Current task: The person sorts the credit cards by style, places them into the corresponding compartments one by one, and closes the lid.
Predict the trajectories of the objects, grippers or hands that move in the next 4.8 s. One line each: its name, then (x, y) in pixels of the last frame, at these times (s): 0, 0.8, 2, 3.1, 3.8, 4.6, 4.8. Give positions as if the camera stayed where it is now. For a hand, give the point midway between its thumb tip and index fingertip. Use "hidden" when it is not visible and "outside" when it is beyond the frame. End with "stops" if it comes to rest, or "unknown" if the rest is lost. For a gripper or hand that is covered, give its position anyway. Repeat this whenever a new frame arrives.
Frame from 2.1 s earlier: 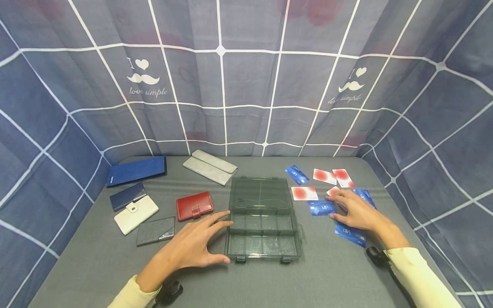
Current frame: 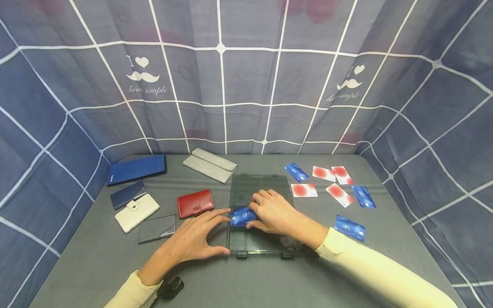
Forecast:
blue VIP card: (350, 228) hidden (348, 227) (262, 210) (244, 216) stops
right hand: (247, 219) (309, 215) (354, 233) (266, 213) (246, 218) (267, 201) (286, 184)

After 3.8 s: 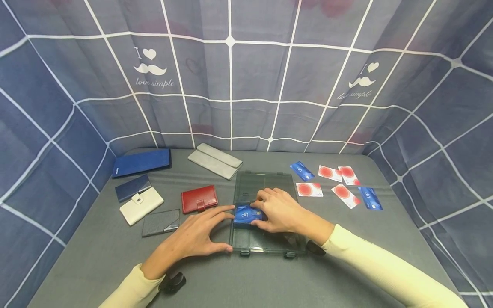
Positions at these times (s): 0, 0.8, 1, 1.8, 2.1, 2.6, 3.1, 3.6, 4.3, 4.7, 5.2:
blue VIP card: (302, 170) (302, 170) (302, 170) (302, 170) (301, 172) (302, 174) (289, 181) (266, 207) (249, 217) stops
right hand: (250, 216) (273, 200) (292, 183) (305, 175) (305, 176) (305, 177) (293, 184) (270, 209) (250, 219) (253, 220) (305, 197)

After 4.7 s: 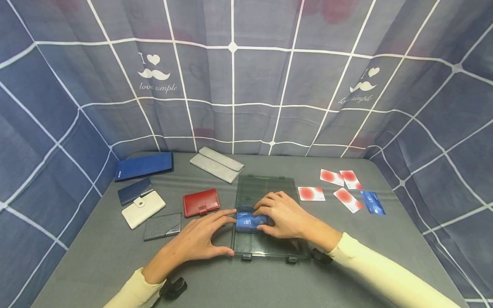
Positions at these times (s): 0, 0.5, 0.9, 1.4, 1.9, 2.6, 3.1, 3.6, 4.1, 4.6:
blue VIP card: (373, 203) (373, 203) (373, 203) (373, 201) (376, 203) (359, 196) (298, 205) (266, 215) (252, 219) (251, 221)
right hand: (255, 223) (307, 200) (358, 193) (373, 201) (380, 207) (361, 201) (305, 207) (269, 217) (255, 221) (254, 221)

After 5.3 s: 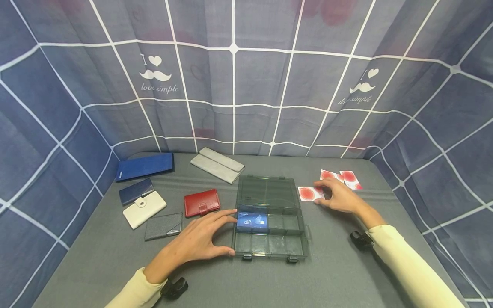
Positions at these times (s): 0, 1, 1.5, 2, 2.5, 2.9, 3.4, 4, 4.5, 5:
red and white card: (311, 194) (313, 194) (280, 218) (254, 238) (251, 241) stops
red and white card: (348, 200) (348, 200) (348, 200) (348, 200) (348, 200) (348, 200) (348, 199) (348, 200) (347, 203) (319, 206)
right hand: (314, 194) (320, 198) (287, 222) (260, 243) (257, 243) (308, 208) (350, 202) (353, 205) (350, 207) (325, 211)

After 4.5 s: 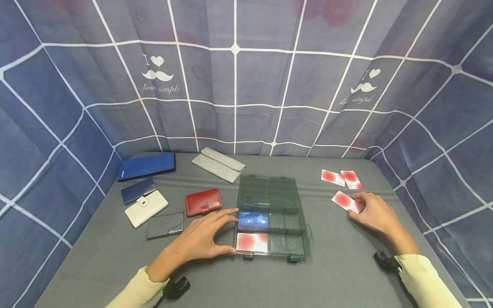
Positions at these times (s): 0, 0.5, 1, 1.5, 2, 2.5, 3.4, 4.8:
red and white card: (347, 203) (319, 206) (283, 230) (261, 238) (251, 239) stops
red and white card: (333, 178) (333, 178) (333, 178) (333, 178) (333, 178) (333, 178) (331, 177) (320, 183)
right hand: (350, 207) (326, 211) (288, 233) (265, 244) (253, 246) (255, 242) (329, 181) (325, 187)

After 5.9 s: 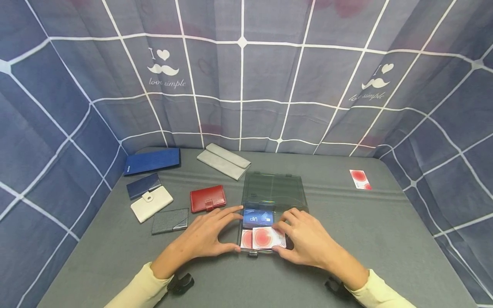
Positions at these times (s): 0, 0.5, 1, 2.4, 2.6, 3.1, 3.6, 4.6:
red and white card: (269, 238) (255, 239) stops
red and white card: (360, 180) (360, 180) (360, 180) (358, 179) (359, 181) (349, 187) (310, 197) (261, 239)
right hand: (272, 241) (259, 245) (281, 214) (363, 183) (364, 187) (354, 191) (316, 201) (263, 242)

